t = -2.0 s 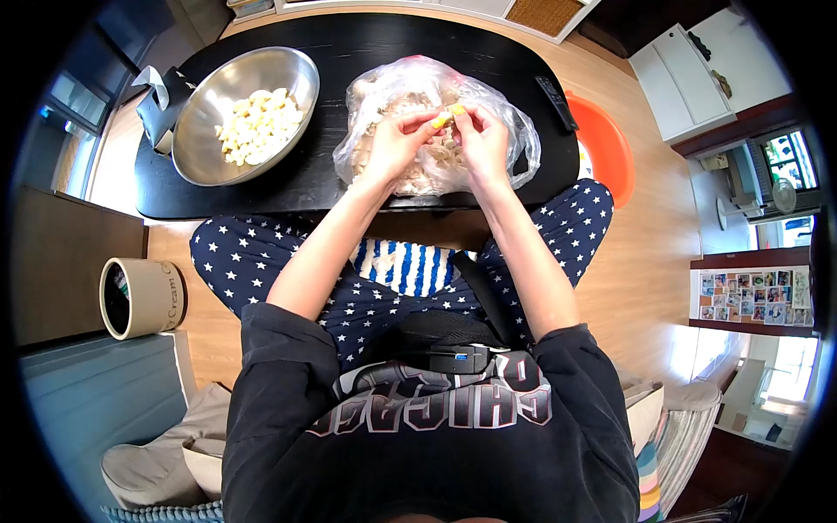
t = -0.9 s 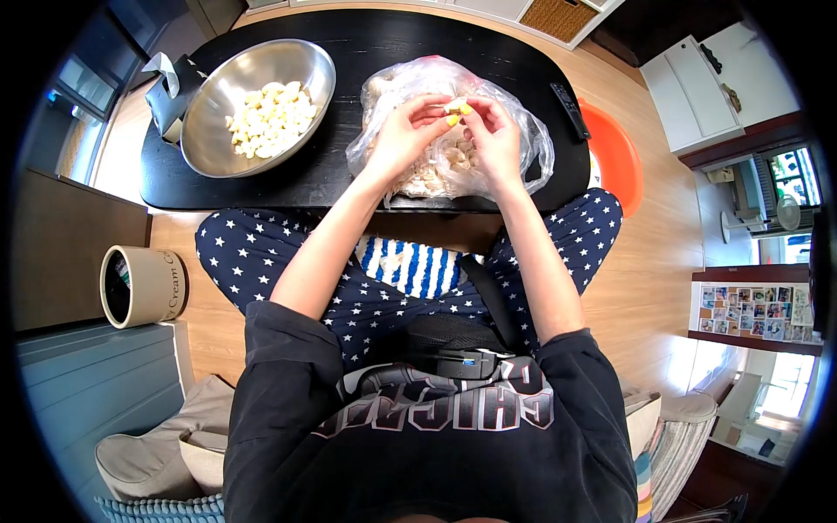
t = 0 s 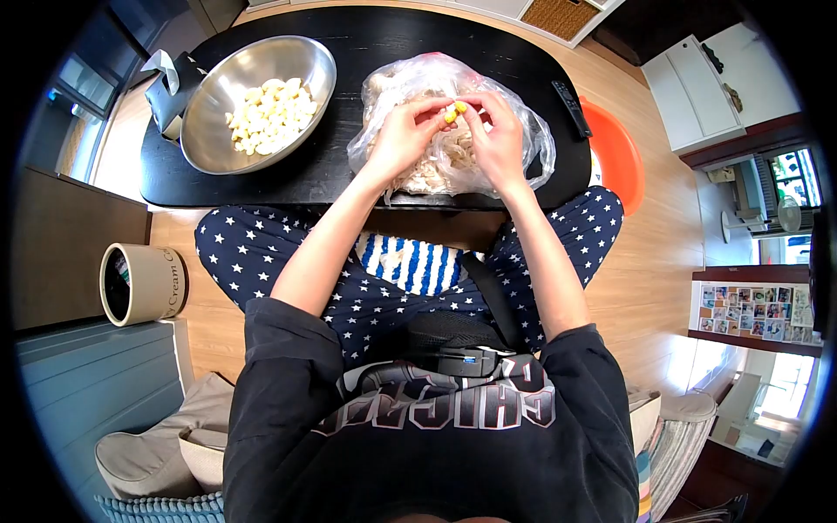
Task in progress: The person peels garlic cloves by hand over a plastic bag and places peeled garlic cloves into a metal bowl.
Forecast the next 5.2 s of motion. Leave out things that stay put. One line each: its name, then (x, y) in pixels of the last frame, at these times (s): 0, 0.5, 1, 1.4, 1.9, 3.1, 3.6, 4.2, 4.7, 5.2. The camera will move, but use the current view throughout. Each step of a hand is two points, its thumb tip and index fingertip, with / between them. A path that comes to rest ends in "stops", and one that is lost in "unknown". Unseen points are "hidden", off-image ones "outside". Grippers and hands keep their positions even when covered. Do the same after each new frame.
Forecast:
garlic clove: (455, 107) (459, 110) (451, 104) (446, 105) (437, 100) (439, 108) (431, 99) (445, 103) (444, 106) (441, 109)
left hand: (451, 113)/(455, 101) (452, 115)/(458, 105) (446, 111)/(452, 100) (441, 112)/(449, 102) (428, 101)/(438, 96) (432, 112)/(443, 108) (421, 101)/(432, 95) (432, 106)/(447, 103) (436, 106)/(450, 111) (436, 105)/(449, 113)
right hand: (464, 111)/(462, 99) (465, 95)/(465, 100) (466, 109)/(464, 103) (460, 108)/(461, 102) (454, 121)/(457, 114) (450, 112)/(451, 107) (458, 123)/(463, 117) (467, 107)/(463, 96) (458, 114)/(456, 101) (450, 114)/(451, 101)

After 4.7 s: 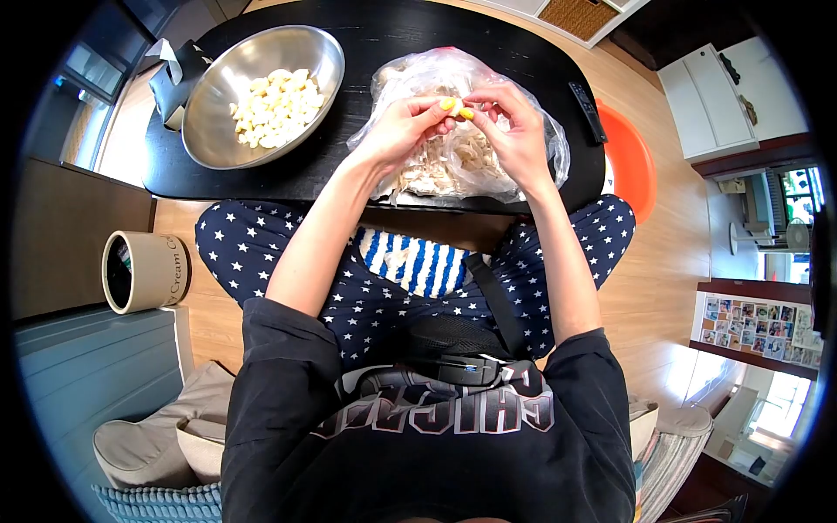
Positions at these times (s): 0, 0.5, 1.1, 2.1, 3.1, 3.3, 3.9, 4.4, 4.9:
left hand: (449, 105)/(463, 111) (449, 105)/(463, 113) (452, 107)/(464, 110) (444, 104)/(457, 107) (447, 103)/(460, 104) (443, 99)/(459, 97) (440, 98)/(451, 96) (448, 102)/(454, 98) (446, 103)/(452, 104)
right hand: (472, 115)/(470, 101) (464, 115)/(465, 101) (470, 119)/(473, 106) (481, 127)/(479, 117) (467, 118)/(471, 111) (460, 129)/(465, 121) (477, 125)/(477, 117) (472, 108)/(465, 102) (470, 112)/(465, 108)

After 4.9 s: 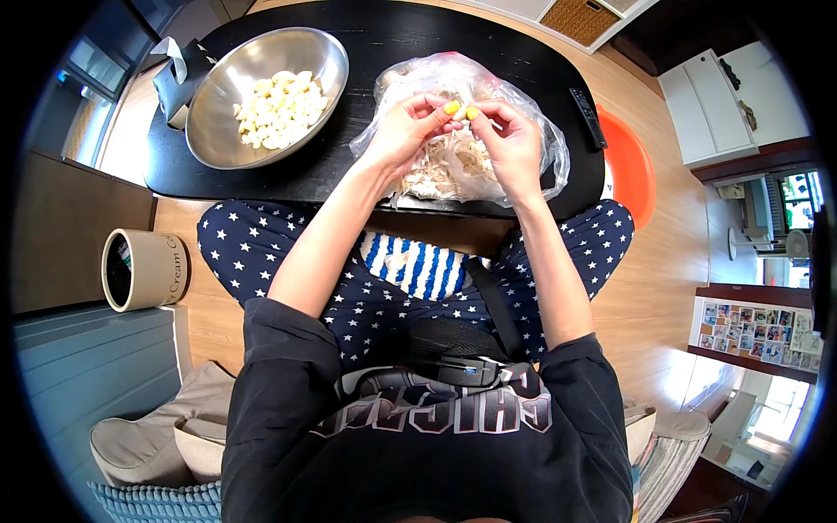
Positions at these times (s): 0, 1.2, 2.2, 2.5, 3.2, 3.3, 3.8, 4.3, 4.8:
right hand: (472, 116)/(467, 112) (496, 109)/(490, 104) (470, 127)/(474, 115) (472, 131)/(477, 115) (469, 134)/(471, 114) (469, 134)/(471, 114) (475, 124)/(479, 111) (468, 128)/(470, 109) (474, 143)/(472, 119)

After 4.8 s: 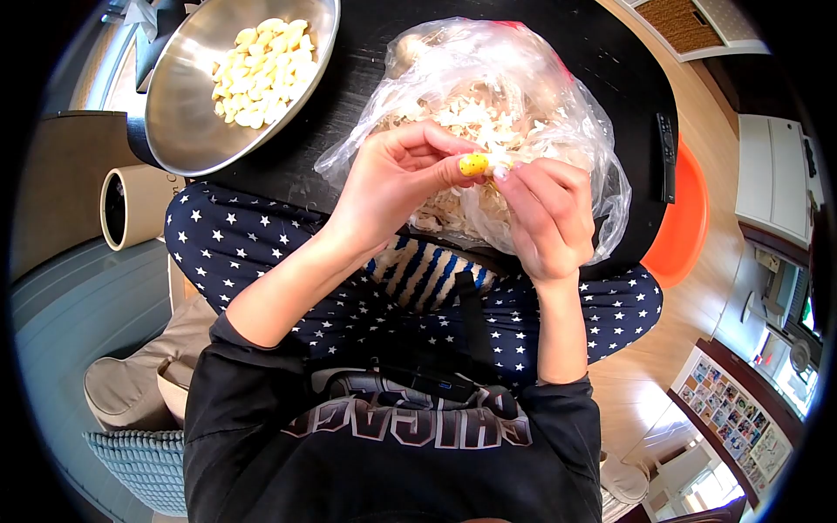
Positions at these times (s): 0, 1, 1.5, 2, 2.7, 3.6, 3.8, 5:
garlic clove: (496, 163) (481, 150) (495, 140) (480, 139) (480, 142) (487, 153) (487, 160) (488, 188)
left hand: (468, 165)/(474, 152) (459, 141)/(469, 156) (466, 137)/(479, 134) (468, 147)/(476, 128) (462, 147)/(474, 129) (465, 146)/(489, 144) (466, 154)/(487, 150) (464, 175)/(482, 189)
right hand: (499, 198)/(503, 173) (533, 164)/(542, 159) (506, 163)/(518, 136) (495, 163)/(502, 141) (497, 167)/(504, 148) (509, 172)/(508, 145) (506, 181)/(512, 159) (501, 222)/(506, 201)

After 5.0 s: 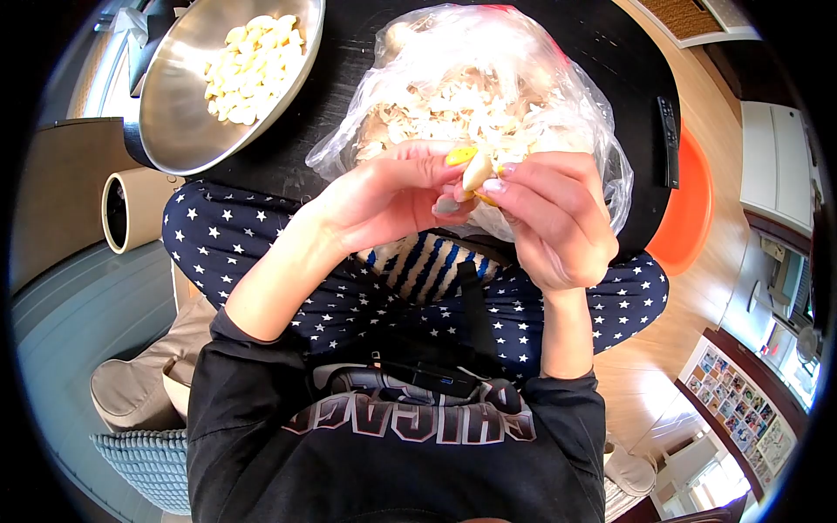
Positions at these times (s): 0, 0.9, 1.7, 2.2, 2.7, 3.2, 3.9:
garlic clove: (477, 171) (481, 174) (478, 175) (481, 172) (475, 178) (489, 198) (482, 174)
left hand: (452, 158)/(472, 173) (454, 161)/(482, 177) (452, 162)/(482, 177) (452, 155)/(491, 171) (451, 161)/(489, 176) (475, 193)/(480, 192) (468, 184)/(466, 167)
right hand: (493, 207)/(495, 183) (483, 223)/(502, 220) (481, 218)/(505, 219) (487, 192)/(502, 175) (488, 188)/(516, 166) (528, 165)/(544, 150) (474, 192)/(505, 170)

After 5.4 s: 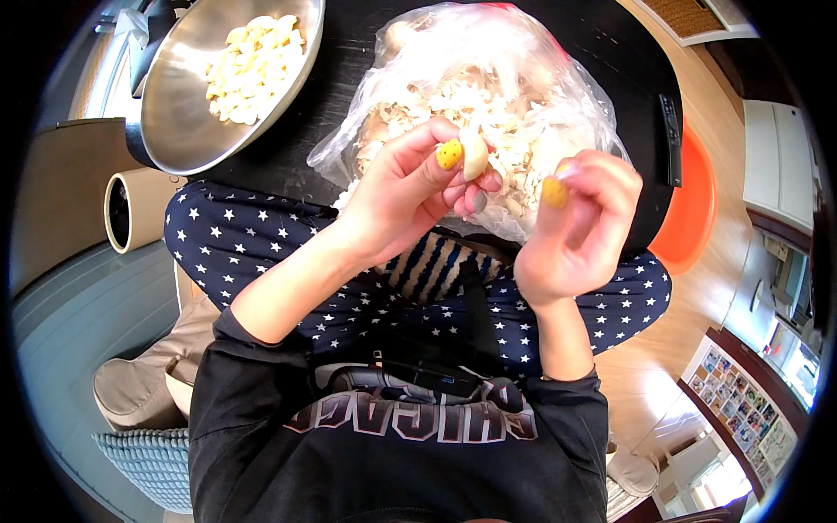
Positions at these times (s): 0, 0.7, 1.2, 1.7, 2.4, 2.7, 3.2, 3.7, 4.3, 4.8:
garlic clove: hidden hidden hidden (494, 178) (492, 153) (489, 155) (499, 159) (491, 153) (558, 129) (500, 142)
left hand: (445, 151)/(465, 160) (198, 75)/(200, 61) (471, 194)/(473, 173) (466, 203)/(477, 184) (471, 173)/(479, 134) (471, 162)/(481, 144) (484, 162)/(495, 149) (469, 163)/(491, 140) (482, 178)/(506, 154) (481, 154)/(490, 127)
right hand: (537, 179)/(560, 173) (486, 132)/(486, 129) (551, 157)/(543, 137) (511, 196)/(516, 172) (495, 166)/(495, 140) (500, 163)/(501, 140) (509, 169)/(507, 158) (516, 171)/(501, 132) (573, 135)/(542, 106) (510, 155)/(504, 135)

